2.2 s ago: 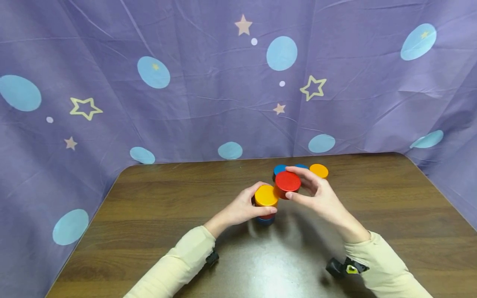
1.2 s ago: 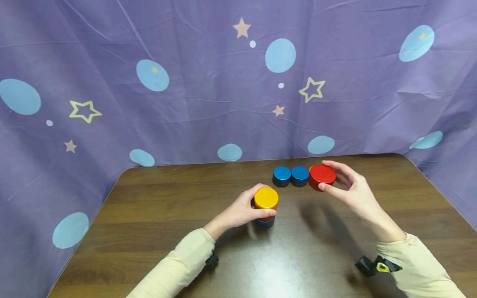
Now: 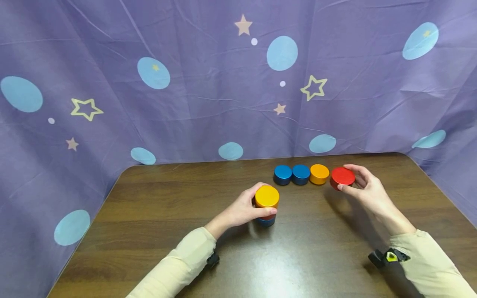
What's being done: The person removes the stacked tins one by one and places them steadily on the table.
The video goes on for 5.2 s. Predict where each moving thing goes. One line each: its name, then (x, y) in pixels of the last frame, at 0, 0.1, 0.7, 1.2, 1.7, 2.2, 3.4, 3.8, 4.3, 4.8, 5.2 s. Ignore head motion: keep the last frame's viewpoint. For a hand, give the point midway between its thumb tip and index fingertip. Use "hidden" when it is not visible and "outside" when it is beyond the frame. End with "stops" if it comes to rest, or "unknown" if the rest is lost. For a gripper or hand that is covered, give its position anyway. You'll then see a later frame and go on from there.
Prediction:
right hand: (334, 176) (334, 176) (336, 171) (335, 170) (332, 170) (332, 169) (338, 177) (329, 182) (319, 186) (299, 191) (283, 194)

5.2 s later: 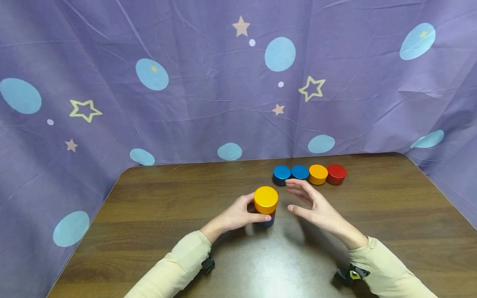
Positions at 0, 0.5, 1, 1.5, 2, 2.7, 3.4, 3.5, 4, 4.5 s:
yellow round tin: (266, 199) (266, 199) (266, 200) (266, 200) (269, 201) (282, 202) (302, 198) (305, 197) (320, 194) (335, 190)
right hand: (281, 195) (265, 197) (261, 197) (261, 197) (263, 198) (273, 199) (295, 194) (298, 193) (314, 190) (328, 186)

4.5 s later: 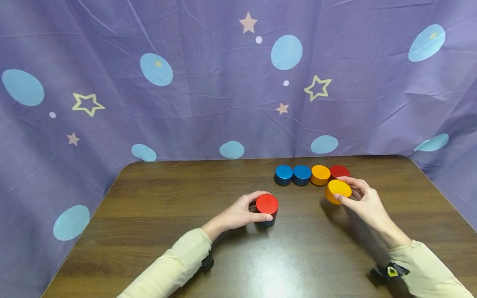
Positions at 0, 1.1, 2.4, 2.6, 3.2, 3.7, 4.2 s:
yellow round tin: (338, 191) (362, 182) (357, 175) stops
right hand: (331, 187) (353, 177) (352, 169) (353, 170) (357, 165) (342, 172) (326, 184)

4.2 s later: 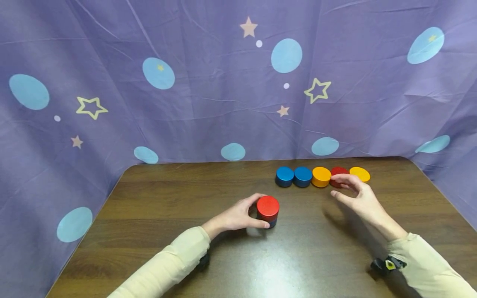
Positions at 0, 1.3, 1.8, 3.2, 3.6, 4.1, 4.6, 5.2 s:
red round tin: (268, 209) (268, 209) (268, 209) (271, 208) (276, 206) (289, 204) (305, 204) (337, 202)
right hand: (327, 185) (296, 199) (281, 202) (264, 204) (270, 202) (284, 201) (300, 200) (332, 198)

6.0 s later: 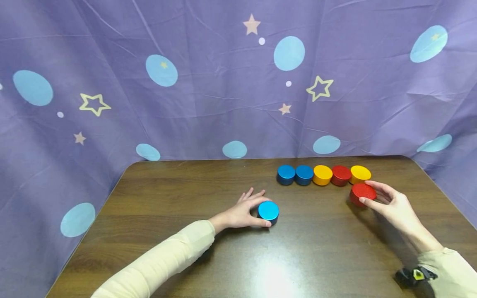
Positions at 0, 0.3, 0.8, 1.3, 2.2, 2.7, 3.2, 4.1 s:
red round tin: (363, 195) (371, 192) (381, 187) (382, 180) (379, 177) stops
blue round tin: (268, 213) (268, 213) (268, 213) (268, 213) (268, 213) (268, 213) (268, 213) (259, 199)
right hand: (359, 190) (366, 187) (375, 182) (376, 174) (371, 172) (371, 171) (375, 170) (365, 181)

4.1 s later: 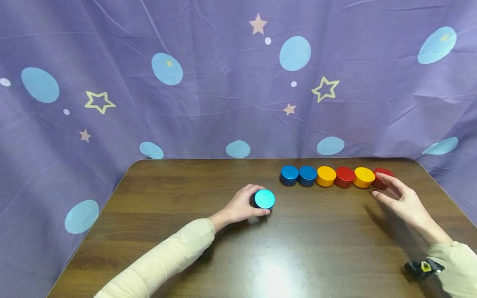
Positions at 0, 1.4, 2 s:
blue round tin: (263, 199) (264, 176) (268, 175)
left hand: (263, 202) (263, 175) (266, 173)
right hand: (369, 183) (343, 202) (339, 201)

